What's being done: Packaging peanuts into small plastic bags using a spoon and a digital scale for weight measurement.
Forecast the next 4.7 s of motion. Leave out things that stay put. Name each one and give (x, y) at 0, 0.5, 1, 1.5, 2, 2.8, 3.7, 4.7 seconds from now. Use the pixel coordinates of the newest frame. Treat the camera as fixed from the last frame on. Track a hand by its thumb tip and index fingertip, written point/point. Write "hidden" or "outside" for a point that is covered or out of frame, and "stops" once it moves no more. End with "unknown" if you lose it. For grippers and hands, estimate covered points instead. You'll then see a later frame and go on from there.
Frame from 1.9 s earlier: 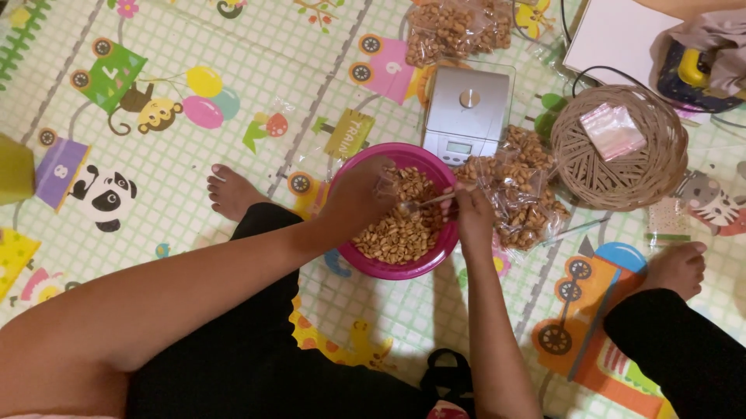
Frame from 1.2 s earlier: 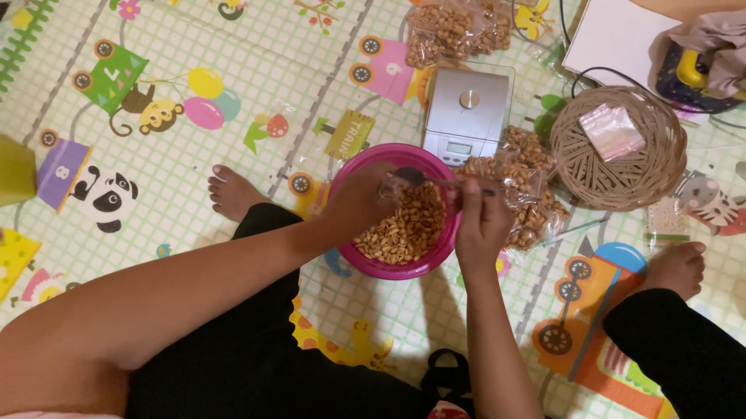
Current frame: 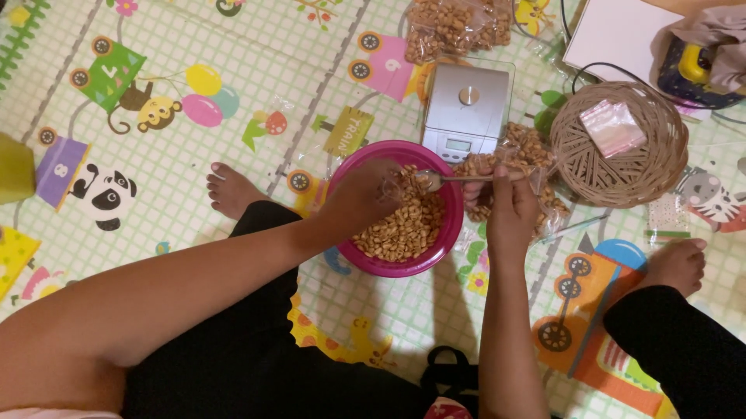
metal spoon: (459, 178) (443, 184) (477, 181) (463, 182) (462, 191) (469, 189) (476, 188) (454, 218)
small clear plastic bag: (390, 189) (401, 197) (409, 197) (410, 201) (412, 210) (419, 207) (421, 202) (413, 191)
left hand: (407, 200)/(396, 178) (410, 213)/(416, 168) (419, 210)/(417, 178) (422, 196)/(423, 199) (409, 184)/(417, 195) (427, 219)/(430, 192) (422, 212)/(422, 195) (422, 198)/(427, 182)
right hand: (504, 168)/(483, 173) (470, 179)/(452, 178) (513, 178)/(490, 179) (496, 180)/(476, 181) (484, 184)/(463, 188) (495, 183)/(474, 188) (505, 182)/(484, 186) (463, 221)/(462, 217)

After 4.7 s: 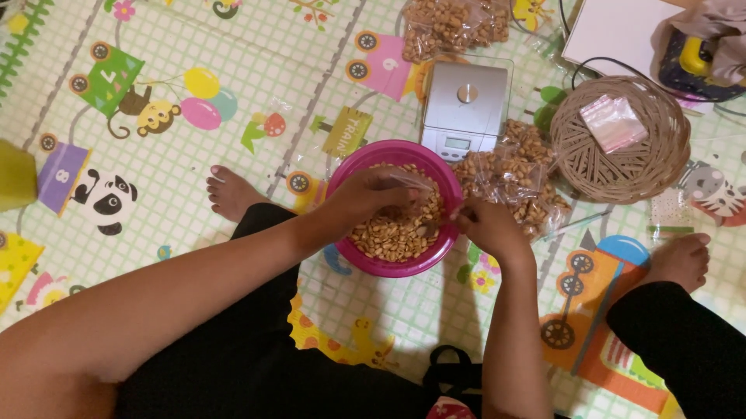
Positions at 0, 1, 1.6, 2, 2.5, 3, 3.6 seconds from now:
metal spoon: (450, 220) hidden hidden hidden (488, 220) stops
small clear plastic bag: (408, 193) (438, 227) (446, 224) (446, 224) (454, 221) (463, 217) (471, 218)
left hand: (417, 200)/(422, 183) (433, 222)/(435, 222) (442, 224)/(451, 215) (447, 220)/(456, 218) (451, 218)/(455, 210) (450, 212)/(450, 204) (449, 212)/(445, 205)
right hand: (461, 221)/(459, 217) (446, 232)/(447, 221) (458, 224)/(459, 217) (460, 227)/(454, 222) (462, 220)/(458, 214) (482, 213)/(478, 213) (497, 217)/(492, 213)

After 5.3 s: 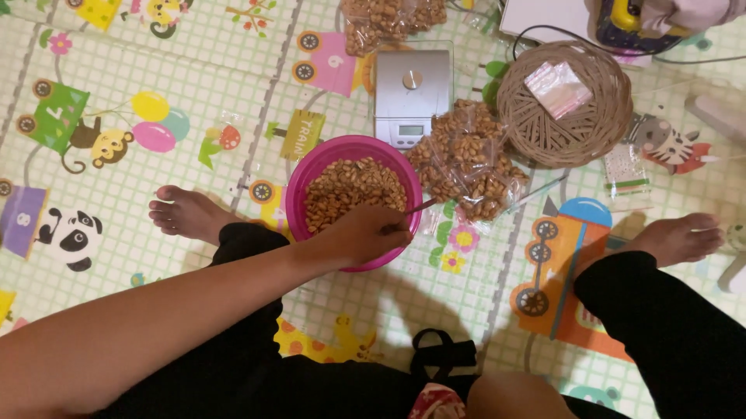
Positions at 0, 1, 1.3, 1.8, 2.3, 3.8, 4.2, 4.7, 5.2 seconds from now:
small clear plastic bag: hidden hidden hidden (450, 228) (464, 224) (384, 186) (386, 194) (387, 196) (388, 186)
left hand: (407, 238)/(402, 239) (393, 226)/(383, 232) (390, 226)/(383, 234) (388, 225)/(379, 239) (386, 227)/(376, 239) (371, 187)/(374, 183) (381, 205)/(379, 196) (382, 213)/(385, 191) (374, 201)/(376, 203)
right hand: outside/(675, 409) (422, 220)/(440, 212) (416, 216)/(417, 210) (445, 229)/(450, 222) (454, 232)/(460, 226) (385, 184)/(403, 168) (379, 198)/(397, 183) (380, 206)/(394, 188) (380, 203)/(389, 171)

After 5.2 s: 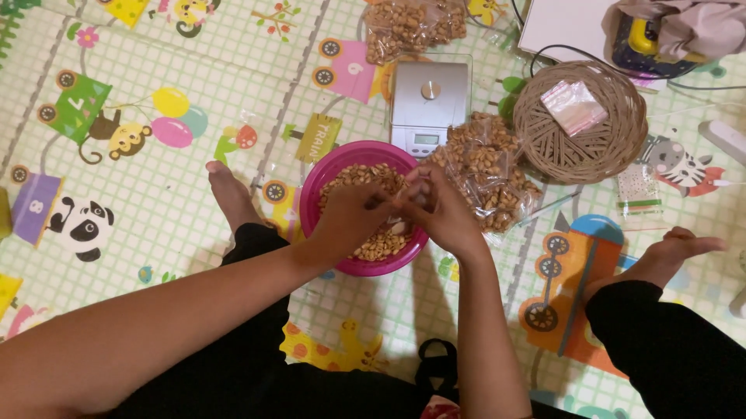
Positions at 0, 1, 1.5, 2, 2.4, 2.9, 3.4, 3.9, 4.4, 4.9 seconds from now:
metal spoon: (410, 223) (410, 223) (410, 223) (410, 223) (410, 223) (410, 223) (417, 219) (404, 212) (376, 209) (374, 212)
small clear plastic bag: (403, 193) (389, 193) (399, 188) (408, 187) (408, 189) (400, 198) (374, 190) (360, 182) stops
left hand: (389, 207)/(391, 210) (389, 195)/(363, 204) (377, 179)/(380, 171) (388, 193)/(386, 180) (375, 168)/(376, 182) (418, 219)/(412, 191) (390, 204)/(384, 178) (377, 185)/(365, 172) (377, 186)/(360, 171) (374, 187)/(359, 176)
right hand: (395, 209)/(406, 179) (391, 202)/(390, 196) (422, 189)/(408, 187) (440, 192)/(433, 187) (439, 192)/(435, 188) (418, 197)/(406, 195) (428, 205)/(437, 195) (402, 191)/(407, 202) (375, 198)/(371, 201) (373, 203)/(369, 204)

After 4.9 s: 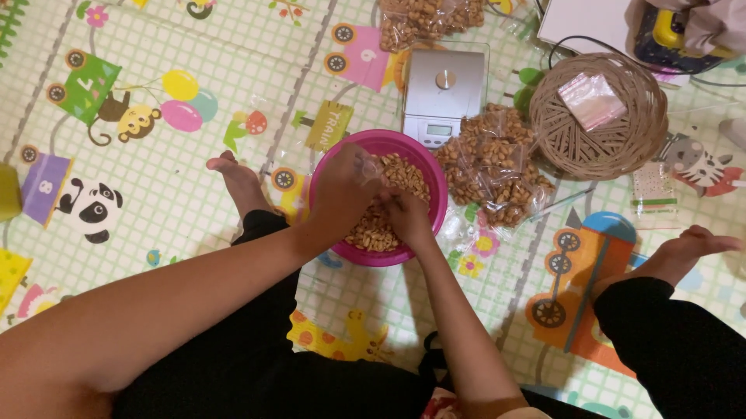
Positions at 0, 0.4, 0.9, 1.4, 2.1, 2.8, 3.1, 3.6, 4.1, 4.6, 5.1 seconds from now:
metal spoon: (387, 203) (392, 199) (416, 185) (443, 170) (450, 162) (403, 195) (434, 175) (426, 173) (442, 162) (390, 203) (433, 171)
small clear plastic bag: (367, 171) (369, 171) (368, 176) (376, 184) (375, 176) (371, 175) (366, 176) (376, 184) (370, 180) stops
left hand: (385, 178)/(372, 166) (381, 175)/(371, 166) (382, 178)/(369, 172) (394, 202)/(386, 174) (387, 182)/(379, 167) (387, 180)/(378, 164) (378, 174)/(370, 164) (387, 197)/(381, 171) (383, 196)/(372, 168) (384, 193)/(372, 168) (378, 191)/(368, 169)
right hand: (383, 195)/(379, 196) (390, 195)/(392, 208) (438, 171)/(424, 180) (472, 151)/(454, 162) (468, 150)/(454, 155) (405, 186)/(403, 196) (463, 159)/(447, 165) (440, 159)/(433, 167) (453, 153)/(445, 164) (390, 194)/(391, 205) (464, 154)/(448, 164)

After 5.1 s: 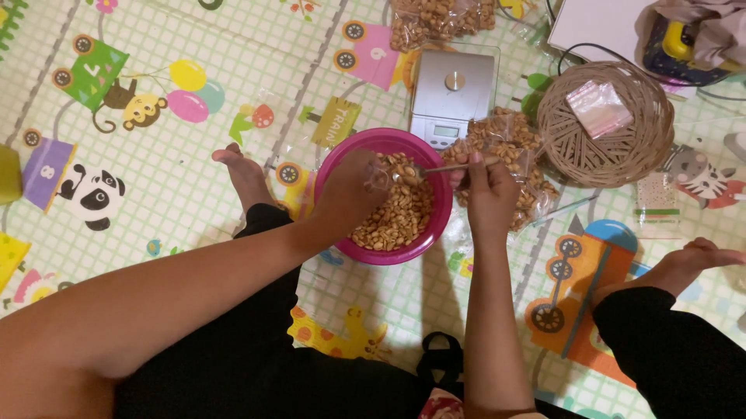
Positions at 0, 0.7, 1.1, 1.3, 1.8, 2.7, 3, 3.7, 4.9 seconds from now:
metal spoon: (445, 169) (427, 175) (439, 176) (460, 172) (511, 168) (523, 177) (512, 176) (532, 176) (505, 179)
small clear plastic bag: (377, 177) (390, 187) (402, 190) (416, 190) (434, 189) (433, 197) (436, 196) (430, 211) (424, 208)
left hand: (388, 187)/(379, 165) (400, 196)/(394, 174) (417, 196)/(411, 179) (424, 208)/(423, 172) (431, 204)/(437, 184) (428, 220)/(446, 198) (427, 208)/(441, 187) (437, 186)/(445, 197) (436, 170)/(441, 204)
right hand: (477, 153)/(461, 162) (428, 171)/(420, 168) (460, 168)/(441, 174) (494, 161)/(470, 167) (552, 160)/(520, 163) (562, 169)/(544, 169) (552, 163)/(522, 171) (583, 165)/(545, 171) (542, 164)/(507, 175)

